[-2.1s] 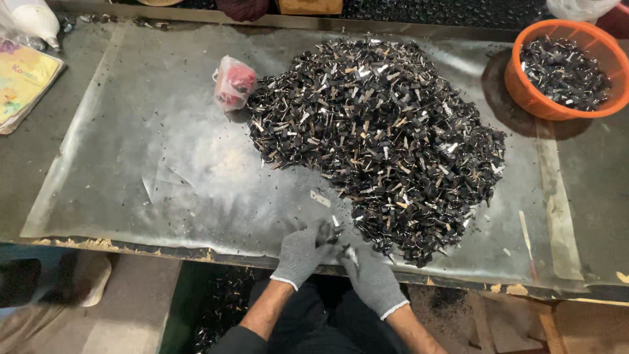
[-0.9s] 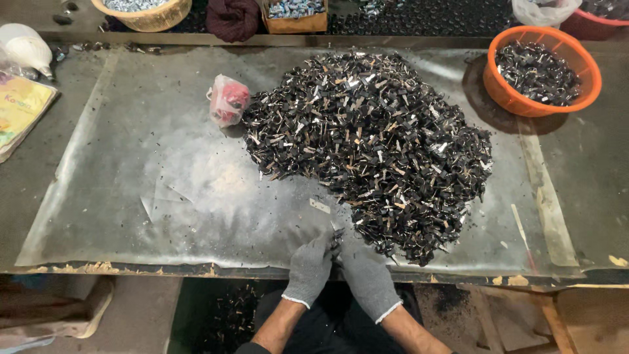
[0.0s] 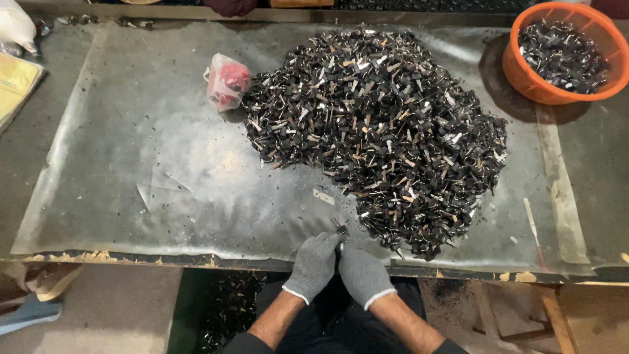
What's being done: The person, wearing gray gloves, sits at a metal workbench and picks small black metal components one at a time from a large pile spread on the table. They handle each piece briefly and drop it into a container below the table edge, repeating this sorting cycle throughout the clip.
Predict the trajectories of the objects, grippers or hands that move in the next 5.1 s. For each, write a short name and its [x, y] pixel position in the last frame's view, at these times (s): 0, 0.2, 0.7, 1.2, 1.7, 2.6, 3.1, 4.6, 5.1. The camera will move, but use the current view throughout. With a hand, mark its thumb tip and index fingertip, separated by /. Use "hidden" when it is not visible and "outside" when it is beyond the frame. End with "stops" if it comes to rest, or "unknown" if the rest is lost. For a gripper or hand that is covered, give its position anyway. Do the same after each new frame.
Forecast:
small metal trimming blade: [341, 247] [350, 241] [345, 253] [342, 252] [348, 263] [351, 244] [348, 241] hidden [349, 254]
small black metal component: hidden hidden hidden hidden [343, 240] [346, 233] [348, 231] [342, 220] [346, 241]
left hand: [330, 250]/[342, 237] [330, 248]/[332, 230] [335, 249]/[332, 247] [334, 258]/[333, 257] [330, 243]/[334, 224] [333, 245]/[335, 238] [333, 246]/[338, 240] [335, 243]/[341, 232] [334, 248]/[330, 248]
right hand: [345, 254]/[349, 249] [346, 247]/[350, 233] [348, 258]/[354, 244] [347, 262]/[354, 250] [348, 275]/[353, 252] [347, 250]/[353, 243] [351, 246]/[357, 244] [350, 243]/[356, 237] [354, 258]/[358, 245]

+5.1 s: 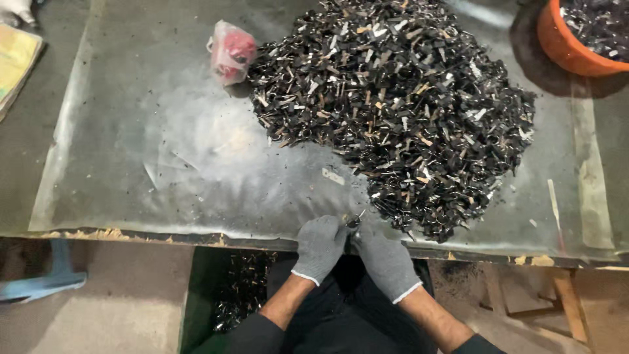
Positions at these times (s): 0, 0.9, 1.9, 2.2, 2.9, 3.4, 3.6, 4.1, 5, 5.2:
small metal trimming blade: [357, 235] [359, 230] [364, 231] [352, 220] [366, 226] [355, 224] [361, 222] [359, 226] [352, 230] [350, 224]
left hand: [342, 230]/[338, 229] [345, 211]/[350, 201] [348, 223]/[343, 214] [343, 226]/[344, 218] [344, 226]/[345, 219] [343, 229]/[346, 222] [338, 226]/[344, 216] stops
right hand: [362, 239]/[367, 226] [359, 239]/[368, 227] [361, 239]/[368, 219] [356, 228]/[362, 213] [359, 229]/[363, 202] [361, 227]/[367, 221] [366, 231]/[369, 213] [357, 230]/[362, 203] [362, 233]/[365, 228] [354, 231]/[359, 221]

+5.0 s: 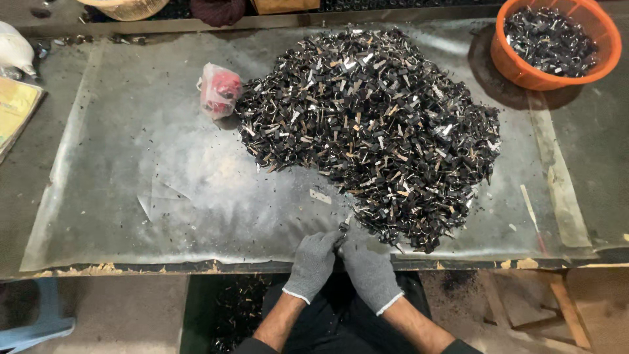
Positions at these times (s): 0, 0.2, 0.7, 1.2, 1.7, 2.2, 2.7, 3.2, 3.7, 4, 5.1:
small metal trimming blade: [342, 249] [340, 243] [346, 251] [349, 243] [351, 247] [340, 265] [343, 245] [342, 242] [343, 242] [349, 247] [345, 243]
left hand: [330, 248]/[337, 230] [330, 248]/[334, 233] [334, 252]/[331, 252] [335, 250]/[328, 251] [334, 250]/[332, 250] [340, 240]/[338, 228] [332, 248]/[334, 238] [330, 247]/[333, 238] [330, 246]/[332, 238] [332, 250]/[329, 247] [336, 250]/[333, 251]
right hand: [352, 250]/[354, 246] [344, 249]/[349, 240] [349, 253]/[349, 234] [348, 252]/[352, 239] [346, 253]/[346, 237] [345, 274]/[347, 262] [342, 254]/[345, 242] [351, 247]/[356, 242] [341, 247]/[345, 241] [350, 255]/[357, 248] [350, 250]/[359, 243]

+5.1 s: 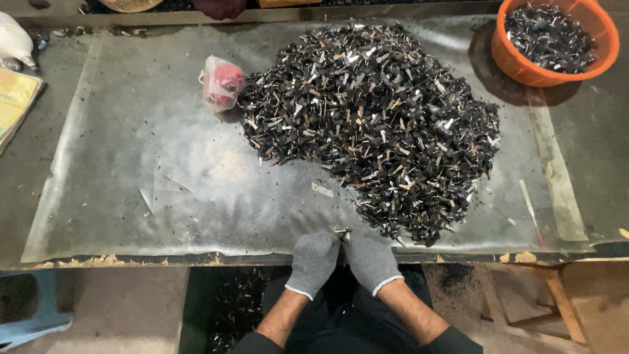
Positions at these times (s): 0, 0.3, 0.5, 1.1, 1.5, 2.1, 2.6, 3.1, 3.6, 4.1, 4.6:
small metal trimming blade: [346, 237] [356, 244] [361, 241] [375, 231] [362, 240] [349, 257] [345, 239] stops
small black metal component: hidden hidden hidden hidden [350, 240] [351, 240] [336, 233] [340, 232] [344, 232] stops
clump of black metal components: hidden hidden [372, 178] [350, 195] [343, 201] hidden hidden hidden hidden hidden hidden
left hand: [337, 243]/[334, 244] [287, 246]/[292, 244] [391, 229]/[393, 169] [370, 229]/[355, 189] [343, 248]/[342, 236] [342, 245]/[341, 236] [333, 242]/[334, 232] [332, 242]/[333, 237] [333, 244]/[337, 234] [334, 246]/[340, 231] [330, 246]/[341, 227]
right hand: [351, 244]/[359, 237] [356, 254]/[362, 238] [346, 253]/[350, 246] [373, 244]/[382, 235] [360, 250]/[369, 240] [350, 263]/[354, 253] [341, 247]/[351, 241] [357, 245]/[357, 238] [354, 249]/[356, 241] [346, 246]/[354, 238] [348, 251]/[353, 245]

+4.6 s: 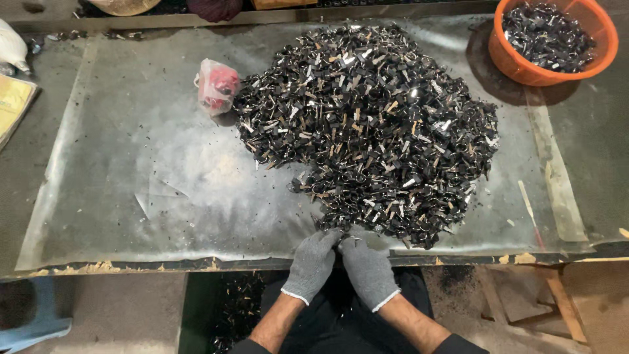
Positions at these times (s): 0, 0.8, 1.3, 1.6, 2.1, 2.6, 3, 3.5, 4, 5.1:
left hand: [328, 249]/[338, 231] [331, 250]/[331, 246] [339, 241]/[339, 231] [329, 248]/[330, 239] [328, 250]/[330, 240] [331, 245]/[328, 246] [329, 246]/[328, 245] [329, 249]/[331, 242] [325, 248]/[326, 244] [328, 250]/[331, 247]

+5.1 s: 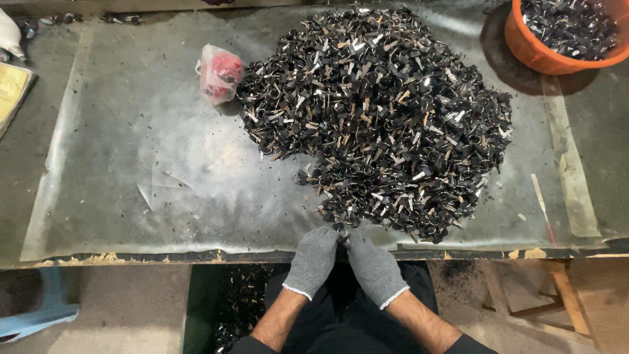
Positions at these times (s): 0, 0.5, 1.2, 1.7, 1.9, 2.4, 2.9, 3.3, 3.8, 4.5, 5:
left hand: [334, 243]/[337, 239] [333, 244]/[335, 238] [333, 237]/[329, 238] [332, 239]/[330, 239] [333, 241]/[329, 241] [336, 236]/[336, 225] [335, 243]/[338, 236] [328, 244]/[333, 220] [331, 246]/[333, 237] [334, 250]/[332, 246] [335, 252]/[329, 250]

